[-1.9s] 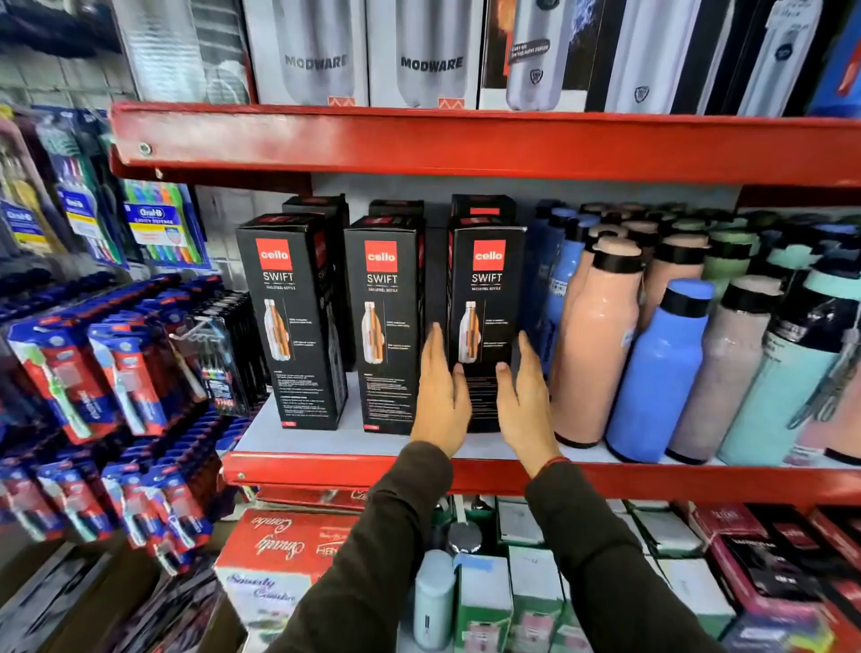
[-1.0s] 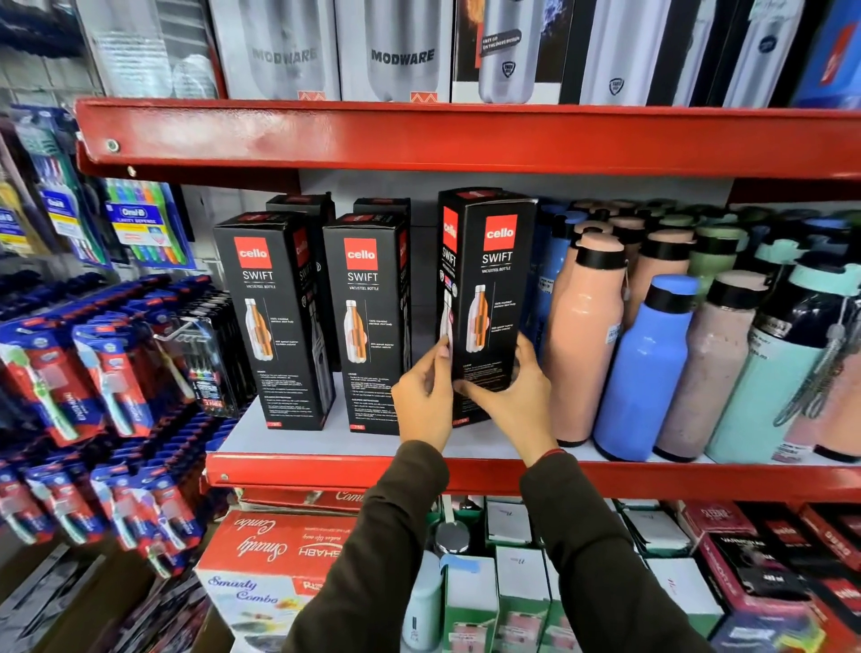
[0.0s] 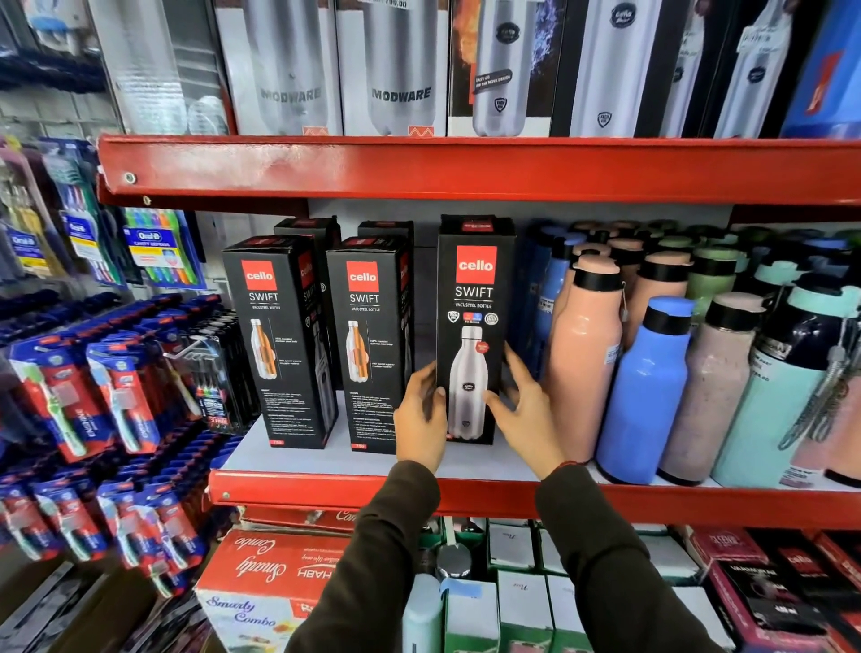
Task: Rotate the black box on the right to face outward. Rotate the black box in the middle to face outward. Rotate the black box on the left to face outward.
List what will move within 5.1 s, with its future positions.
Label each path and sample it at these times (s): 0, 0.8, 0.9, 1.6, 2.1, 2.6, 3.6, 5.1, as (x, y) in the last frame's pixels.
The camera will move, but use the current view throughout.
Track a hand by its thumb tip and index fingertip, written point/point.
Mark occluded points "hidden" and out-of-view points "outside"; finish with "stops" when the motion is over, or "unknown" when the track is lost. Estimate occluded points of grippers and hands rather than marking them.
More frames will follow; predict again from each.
black Cello Swift bottle box: (373, 346) (373, 346) (373, 346) (373, 346) (382, 344) (390, 334) (378, 345) (366, 345)
left hand: (438, 394)/(437, 367) (441, 401)/(436, 376) (439, 401)/(435, 374) (344, 395)/(330, 345) (345, 383)/(346, 365) (326, 370)/(352, 369) (345, 394)/(342, 372) (252, 379)/(255, 359)
right hand: (489, 399)/(503, 344) (490, 405)/(498, 355) (489, 404)/(500, 362) (409, 390)/(419, 362) (398, 409)/(403, 376) (352, 403)/(399, 370) (394, 410)/(406, 357) (311, 402)/(318, 371)

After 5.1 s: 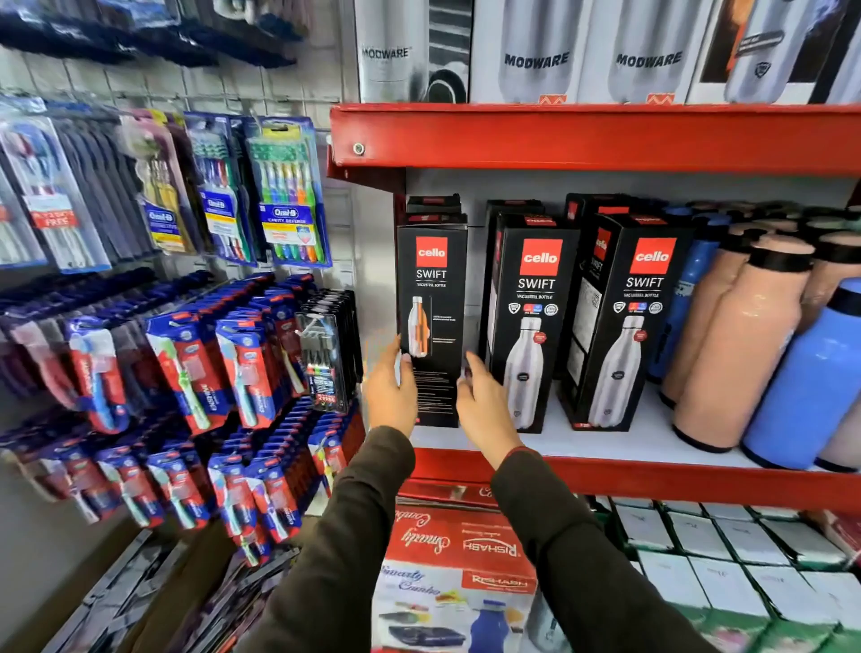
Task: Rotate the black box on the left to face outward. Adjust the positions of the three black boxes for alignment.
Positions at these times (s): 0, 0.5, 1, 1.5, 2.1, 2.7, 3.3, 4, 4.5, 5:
left hand: (405, 357)/(400, 338) (404, 343)/(409, 332) (379, 351)/(376, 321) (389, 360)/(389, 335) (397, 364)/(398, 339) (398, 369)/(397, 354) (395, 385)/(391, 369) (508, 368)/(493, 328) (496, 362)/(490, 347) (500, 382)/(493, 365)
right hand: (465, 381)/(464, 350) (421, 383)/(448, 351) (408, 384)/(442, 345) (430, 383)/(458, 329) (448, 378)/(459, 331) (450, 374)/(452, 359) (455, 390)/(456, 374) (554, 369)/(576, 345) (551, 369)/(552, 359) (560, 390)/(557, 376)

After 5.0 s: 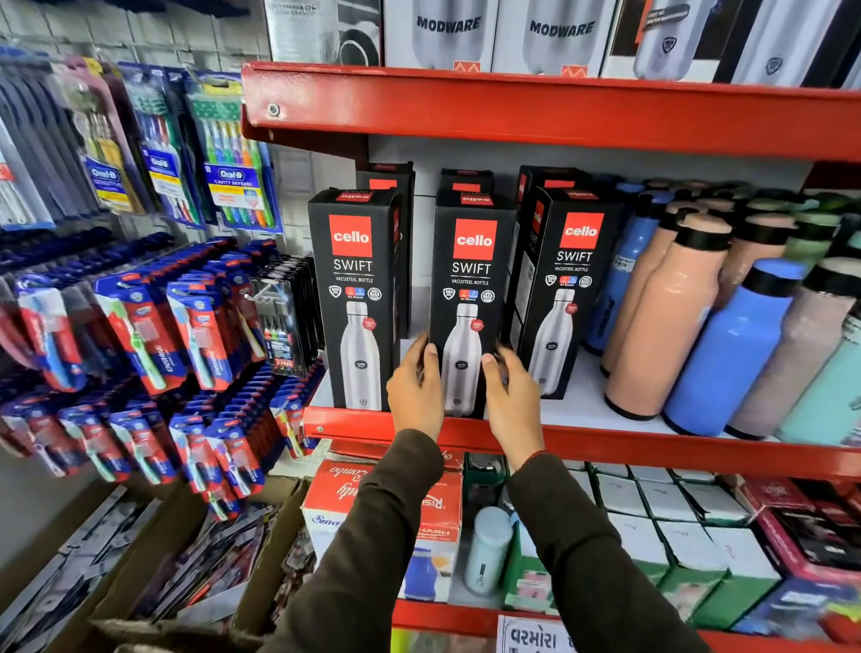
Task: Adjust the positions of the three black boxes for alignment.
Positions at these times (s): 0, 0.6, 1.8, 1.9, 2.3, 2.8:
black Cello Swift bottle box: (565, 294) (565, 294) (561, 300) (562, 301) (570, 314) (573, 317)
left hand: (430, 348)/(427, 333) (440, 357)/(427, 337) (529, 340)/(523, 333) (528, 342)/(523, 337) (536, 364)/(528, 354) (538, 370)/(525, 354)
right hand: (487, 357)/(490, 344) (486, 373)/(491, 355) (575, 349)/(580, 340) (579, 353)/(584, 343) (589, 373)/(591, 360) (599, 375)/(599, 359)

